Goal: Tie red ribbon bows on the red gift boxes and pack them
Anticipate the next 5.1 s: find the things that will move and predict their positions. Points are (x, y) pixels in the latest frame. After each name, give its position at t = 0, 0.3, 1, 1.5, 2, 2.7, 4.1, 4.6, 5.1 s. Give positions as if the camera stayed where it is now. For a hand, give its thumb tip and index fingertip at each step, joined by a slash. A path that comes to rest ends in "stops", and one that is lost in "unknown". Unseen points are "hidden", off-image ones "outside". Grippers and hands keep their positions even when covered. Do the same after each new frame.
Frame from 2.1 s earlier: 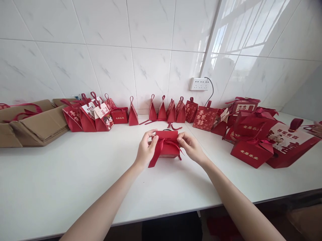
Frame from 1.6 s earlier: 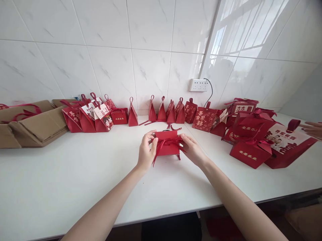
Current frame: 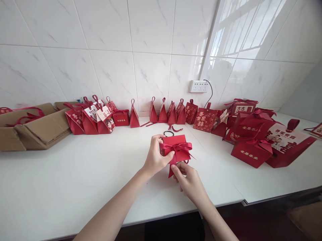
left hand: (171, 151)/(164, 146) (172, 146)/(163, 141) (174, 147)/(164, 140) (175, 148)/(165, 140) (175, 148)/(165, 141) (175, 148)/(165, 141) (170, 144)/(164, 151) (171, 145)/(163, 152) (176, 152)/(167, 148)
right hand: (171, 165)/(174, 177) (172, 165)/(174, 176) (171, 170)/(176, 181) (168, 176)/(171, 186) (190, 152)/(193, 150) (192, 169)/(187, 173) (194, 147)/(196, 156) (198, 143)/(197, 146) (183, 147)/(178, 147)

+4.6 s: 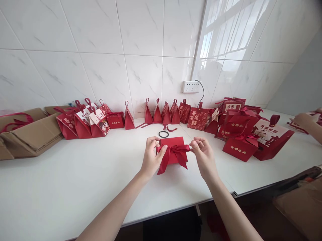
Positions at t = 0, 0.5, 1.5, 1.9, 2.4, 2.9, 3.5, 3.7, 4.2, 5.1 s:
red gift box with ribbon bow: (173, 151) (172, 153) (173, 158) (175, 158) (175, 158) (176, 158) (175, 158) (176, 157) (175, 153) (160, 144)
left hand: (165, 145)/(157, 152) (170, 151)/(161, 148) (167, 151)/(173, 148) (168, 152)/(174, 150) (168, 152)/(175, 151) (169, 152)/(174, 150) (175, 161)/(163, 135) (174, 163)/(164, 137) (173, 167)/(168, 141) (160, 143)/(154, 134)
right hand: (189, 142)/(189, 144) (176, 146)/(171, 147) (184, 161)/(174, 161) (190, 150)/(192, 158) (185, 155)/(191, 166) (193, 153)/(188, 157) (189, 160)/(188, 143) (183, 171)/(180, 140) (178, 164)/(178, 139) (169, 141)/(177, 143)

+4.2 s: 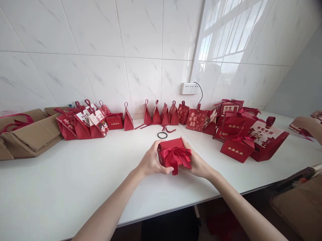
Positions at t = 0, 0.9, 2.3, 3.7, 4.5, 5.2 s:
red gift box with ribbon bow: (173, 154) (159, 145) (162, 148) (164, 151) stops
left hand: (171, 168)/(166, 142) (158, 144)/(153, 135) (162, 146)/(155, 138) (163, 150)/(157, 140) stops
right hand: (176, 165)/(176, 140) (168, 142)/(175, 144) (177, 139)/(180, 151) (157, 172)/(162, 184) (158, 177)/(161, 188) (157, 169)/(161, 181)

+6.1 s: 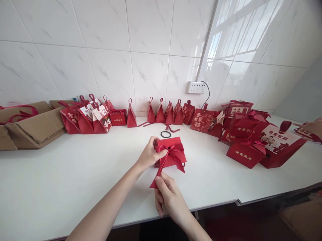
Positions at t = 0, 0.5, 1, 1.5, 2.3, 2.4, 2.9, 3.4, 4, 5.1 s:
red gift box with ribbon bow: (170, 152) (171, 154) (171, 151) (172, 152) (173, 153) (175, 154) (176, 154) (175, 162) stops
left hand: (167, 151)/(160, 143) (168, 153)/(163, 144) (164, 144)/(161, 144) (161, 143)/(161, 148) (162, 144)/(159, 150) (162, 145)/(160, 150) (165, 148)/(168, 141) (171, 147)/(167, 144) (174, 150)/(167, 147) (172, 148)/(165, 146)
right hand: (154, 174)/(155, 188) (179, 162)/(187, 178) (179, 145)/(184, 154) (184, 144)/(186, 155) (188, 155)/(191, 169) (184, 161)/(189, 177) (164, 182)/(166, 189) (165, 175)/(164, 188) (170, 181)/(169, 191) (176, 142)/(185, 150)

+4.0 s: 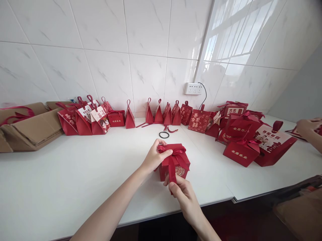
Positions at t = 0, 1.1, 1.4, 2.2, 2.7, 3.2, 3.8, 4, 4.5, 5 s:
red gift box with ribbon bow: (174, 163) (173, 162) (172, 163) (173, 160) (171, 158) (173, 148) (174, 149) (174, 149) (172, 153) (172, 154)
left hand: (172, 150)/(165, 147) (170, 149)/(164, 147) (162, 144)/(154, 152) (161, 144)/(155, 151) (171, 149)/(164, 145) (173, 155)/(165, 142) (166, 146)/(161, 152) (165, 145)/(161, 151) (168, 148)/(166, 137) (170, 151)/(166, 142)
right hand: (169, 180)/(168, 190) (174, 142)/(183, 150) (176, 142)/(179, 148) (182, 142)/(183, 150) (179, 169)/(177, 137) (177, 158)/(187, 134) (176, 160)/(186, 136) (176, 161)/(185, 136) (176, 164)/(184, 137) (176, 165)/(184, 139)

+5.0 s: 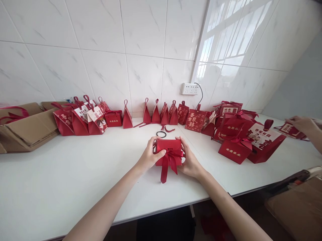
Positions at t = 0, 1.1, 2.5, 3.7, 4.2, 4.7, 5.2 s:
red gift box with ribbon bow: (169, 153) (171, 150) (173, 148) (223, 146) outside outside outside
left hand: (166, 150)/(162, 141) (167, 150)/(161, 136) (165, 152)/(164, 155) (149, 141)/(146, 144) (164, 154)/(158, 155) unknown
right hand: (173, 163)/(179, 138) (175, 159)/(181, 136) (175, 158)/(185, 134) (251, 153)/(209, 153) outside unknown

